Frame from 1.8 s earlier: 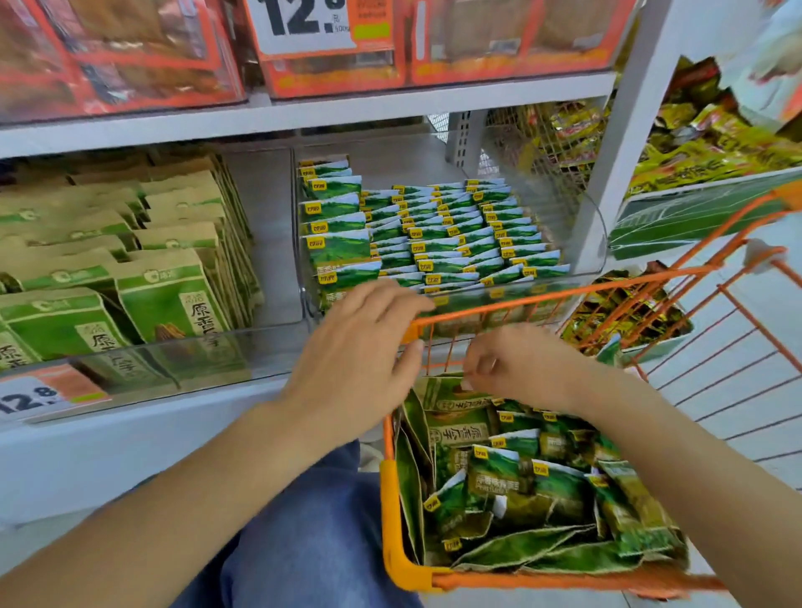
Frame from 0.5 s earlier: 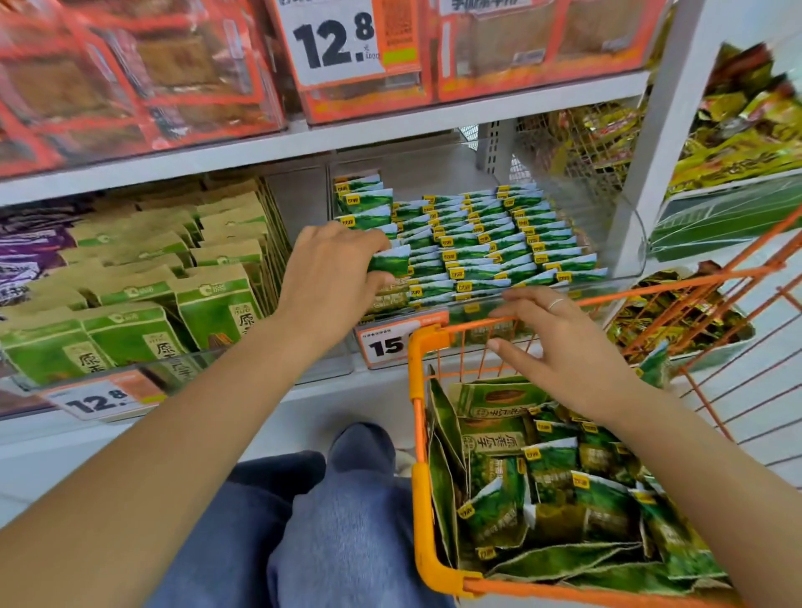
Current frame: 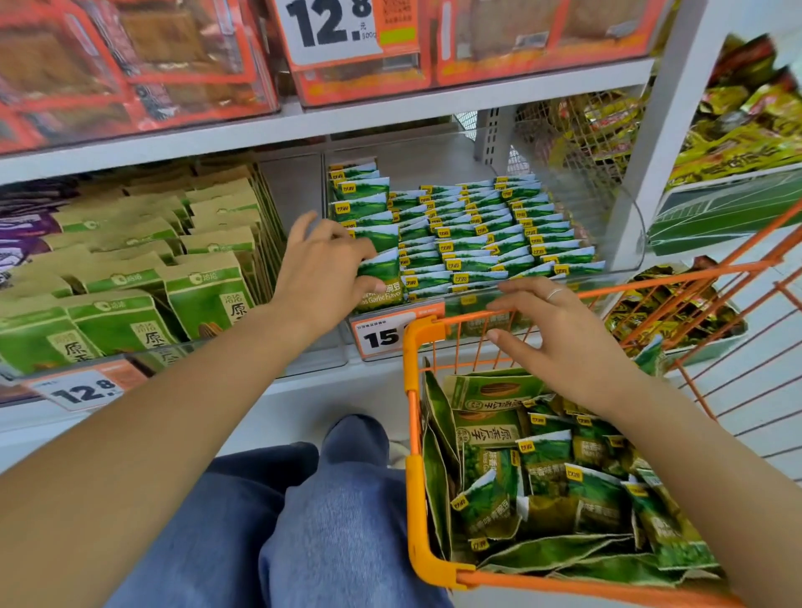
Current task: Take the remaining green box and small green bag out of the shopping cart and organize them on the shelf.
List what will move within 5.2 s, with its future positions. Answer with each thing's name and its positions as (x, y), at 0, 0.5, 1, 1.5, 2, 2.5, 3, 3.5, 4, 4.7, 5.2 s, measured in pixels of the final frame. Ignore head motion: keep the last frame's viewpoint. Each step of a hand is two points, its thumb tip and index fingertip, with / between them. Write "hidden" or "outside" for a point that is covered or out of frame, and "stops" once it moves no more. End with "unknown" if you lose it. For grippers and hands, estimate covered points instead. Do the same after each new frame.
small green pea snack bag: (549, 514) (549, 514) (548, 512) (538, 488) (450, 322) (382, 272) (379, 291) (385, 286) (369, 288) stops
small green pea snack bag: hidden hidden hidden hidden hidden hidden hidden hidden hidden (466, 270) (425, 198)
left hand: (386, 281)/(373, 248) (429, 315)/(432, 306) (480, 389)/(483, 400) (481, 390)/(493, 392) (465, 322)/(452, 311) (395, 271)/(372, 252) (377, 282)/(372, 266) (388, 293)/(373, 246) (517, 379)/(513, 373) (473, 287)/(460, 266) (343, 212)/(329, 194)
right hand: (490, 331)/(487, 305) (482, 398)/(485, 394) (524, 495)/(532, 497) (512, 464)/(523, 460) (498, 290)/(489, 334) (476, 336)/(476, 303) (482, 345)/(477, 312) (486, 340)/(480, 306) (649, 448)/(624, 425) (477, 306)/(477, 287) (432, 187)/(441, 190)

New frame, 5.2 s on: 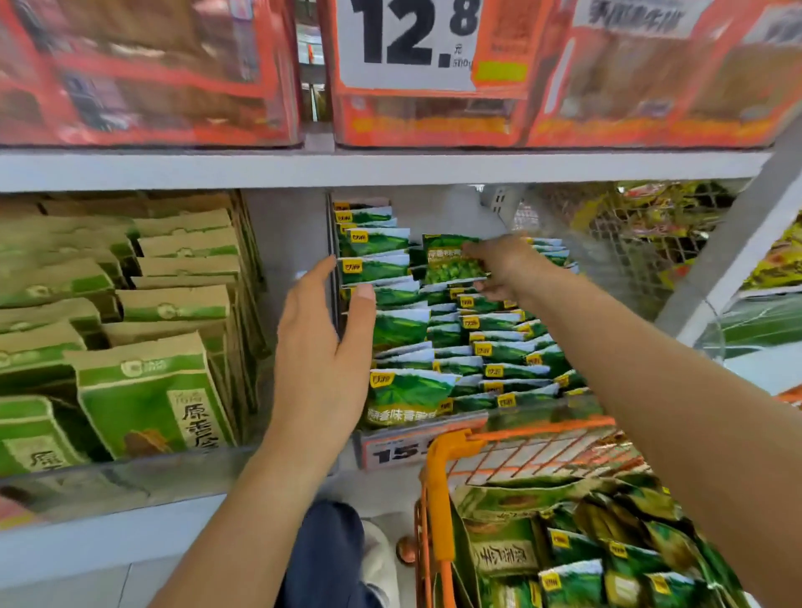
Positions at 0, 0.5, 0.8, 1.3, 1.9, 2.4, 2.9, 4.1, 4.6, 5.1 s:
small green pea snack bag: (451, 259) (415, 213) (419, 220) (420, 211) stops
small green pea snack bag: hidden hidden hidden hidden (721, 550) (654, 484) (483, 261) (423, 234) stops
small green pea snack bag: hidden hidden hidden hidden hidden hidden hidden hidden (678, 514) (650, 571)
left hand: (364, 283)/(342, 251) (342, 270)/(334, 254) (342, 269)/(338, 256) (513, 368)/(536, 344) (580, 519)/(571, 525) (587, 464)/(575, 419) (409, 320)/(365, 263) (603, 452)/(608, 433) (587, 560)/(562, 544) (699, 561)/(690, 533)
right hand: (459, 246)/(464, 248) (426, 217)/(441, 204) (424, 225)/(439, 231) (601, 358)/(595, 360) (724, 556)/(730, 532) (638, 470)/(621, 412) (480, 265)/(491, 259) (585, 349)/(580, 352) (664, 545)/(662, 467) (644, 558)/(614, 513)

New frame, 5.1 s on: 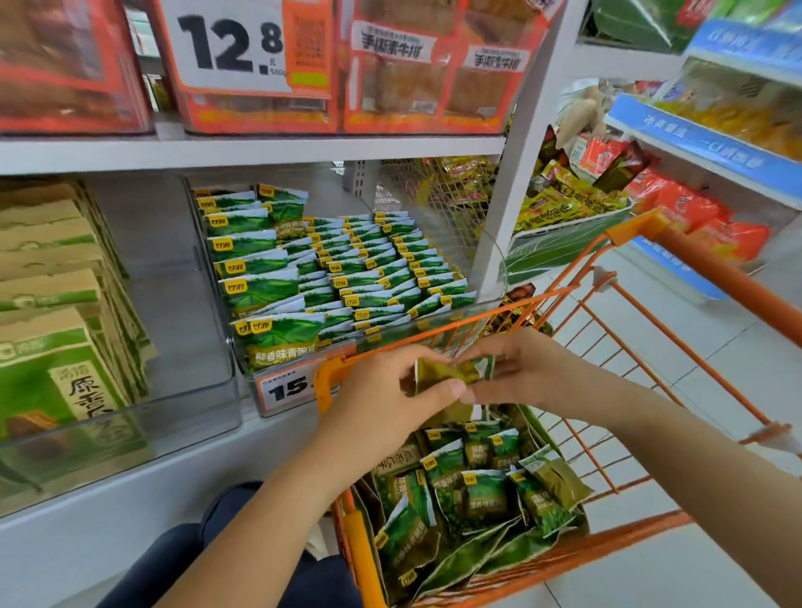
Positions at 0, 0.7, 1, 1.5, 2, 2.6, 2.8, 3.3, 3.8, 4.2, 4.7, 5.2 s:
small green pea snack bag: (445, 386) (414, 331) (371, 258) (292, 217) (287, 214) (287, 214) (287, 214) (287, 214) (287, 214) (287, 214) hidden hidden
small green pea snack bag: hidden hidden hidden hidden hidden (499, 368) (494, 376) (429, 367) (417, 304) (363, 291) (296, 222) (288, 222)
left hand: (472, 377)/(470, 367) (406, 326)/(406, 315) (311, 282)/(311, 258) (263, 264)/(232, 236) (288, 260)/(273, 226) (420, 374)/(429, 378) (418, 372)/(429, 373) (452, 365)/(443, 349) (384, 307)/(380, 259) (347, 292)/(339, 279) (271, 288)/(256, 256) (281, 284)/(274, 267)
right hand: (450, 389)/(437, 374) (429, 349)/(415, 325) (383, 271)/(423, 269) (288, 225)/(309, 214) (316, 219)/(337, 199) (515, 388)/(517, 375) (505, 385)/(506, 383) (454, 360)/(460, 362) (434, 315)/(428, 299) (367, 303)/(374, 280) (296, 224)/(315, 219) (343, 214)/(351, 210)

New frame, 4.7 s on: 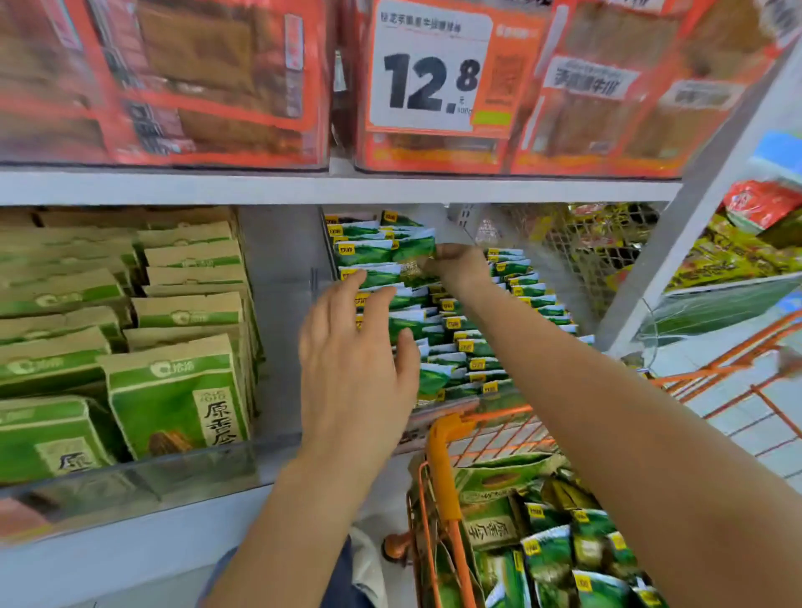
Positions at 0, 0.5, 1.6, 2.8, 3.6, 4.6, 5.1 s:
small green pea snack bag: hidden hidden (593, 448) (419, 269) stops
small green pea snack bag: hidden hidden hidden hidden (626, 504) (534, 397) (449, 286)
left hand: (401, 331)/(386, 293) (415, 330)/(405, 308) (621, 462)/(594, 423) (416, 329)/(396, 295) (552, 486)/(538, 507) (522, 384)/(516, 380) (396, 341)/(391, 308)
right hand: (415, 257)/(431, 252) (474, 254)/(482, 250) (597, 454)/(617, 456) (410, 275)/(434, 287) (615, 520)/(622, 496) (550, 417)/(559, 416) (453, 298)/(468, 278)

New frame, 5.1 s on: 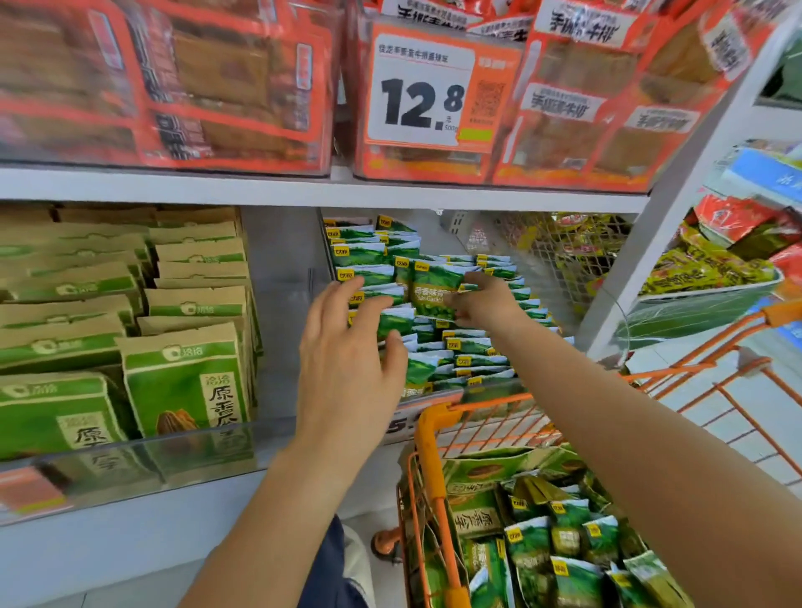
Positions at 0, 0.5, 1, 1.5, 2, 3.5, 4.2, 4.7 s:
small green pea snack bag: (439, 287) (416, 284) (421, 287) (421, 287) (421, 287) hidden hidden hidden
small green pea snack bag: (660, 580) (660, 580) (660, 580) (661, 576) (541, 446) (417, 300) (437, 309) (437, 309)
small green pea snack bag: (630, 592) (630, 592) (630, 592) (630, 592) (630, 592) hidden outside (595, 485)
left hand: (388, 335)/(384, 304) (402, 339)/(400, 309) (516, 439)/(528, 444) (525, 465)/(526, 471) (530, 421)/(522, 410) (418, 305)/(394, 277) (527, 468)/(522, 486) (620, 496)/(571, 463)
right hand: (442, 299)/(457, 281) (421, 287)/(430, 283) (585, 463)/(593, 453) (640, 585)/(606, 523) (547, 449)/(523, 399) (503, 391)/(498, 364) outside/(594, 570) (560, 443)/(569, 450)

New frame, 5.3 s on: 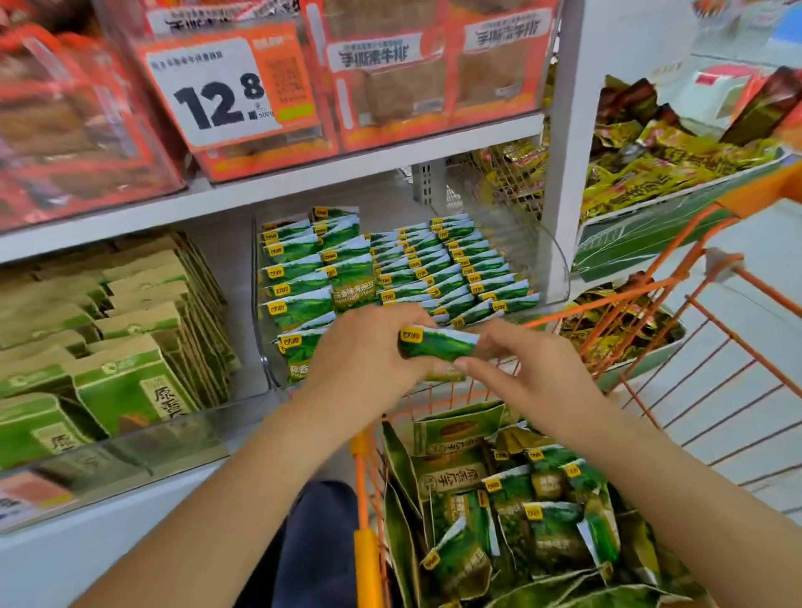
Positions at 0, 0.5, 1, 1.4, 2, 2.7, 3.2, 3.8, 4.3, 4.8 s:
small green pea snack bag: (439, 347) (362, 284) (358, 294) (358, 294) (358, 294) hidden hidden hidden hidden hidden
small green pea snack bag: (599, 533) (599, 533) (599, 533) (597, 534) (416, 347) (367, 295) (375, 288) (356, 300) (356, 300) hidden
small green pea snack bag: (554, 534) (554, 534) (554, 534) (554, 534) (554, 534) (554, 534) (554, 534) (555, 534) (445, 386) (360, 295)
left hand: (454, 356)/(443, 329) (364, 288)/(348, 263) (461, 312)/(452, 316) (484, 422)/(494, 428) (454, 351)/(436, 351) (384, 298)/(360, 264) (391, 296)/(358, 232) (483, 438)/(482, 432) (461, 385)/(443, 347) (373, 295)/(353, 266)
right hand: (450, 364)/(465, 358) (466, 363)/(460, 338) (516, 408)/(528, 414) (612, 521)/(584, 492) (440, 341)/(427, 352) (453, 353)/(450, 327) (454, 347)/(449, 337) (547, 520)/(550, 502) (435, 328)/(439, 324) (451, 335)/(458, 327)

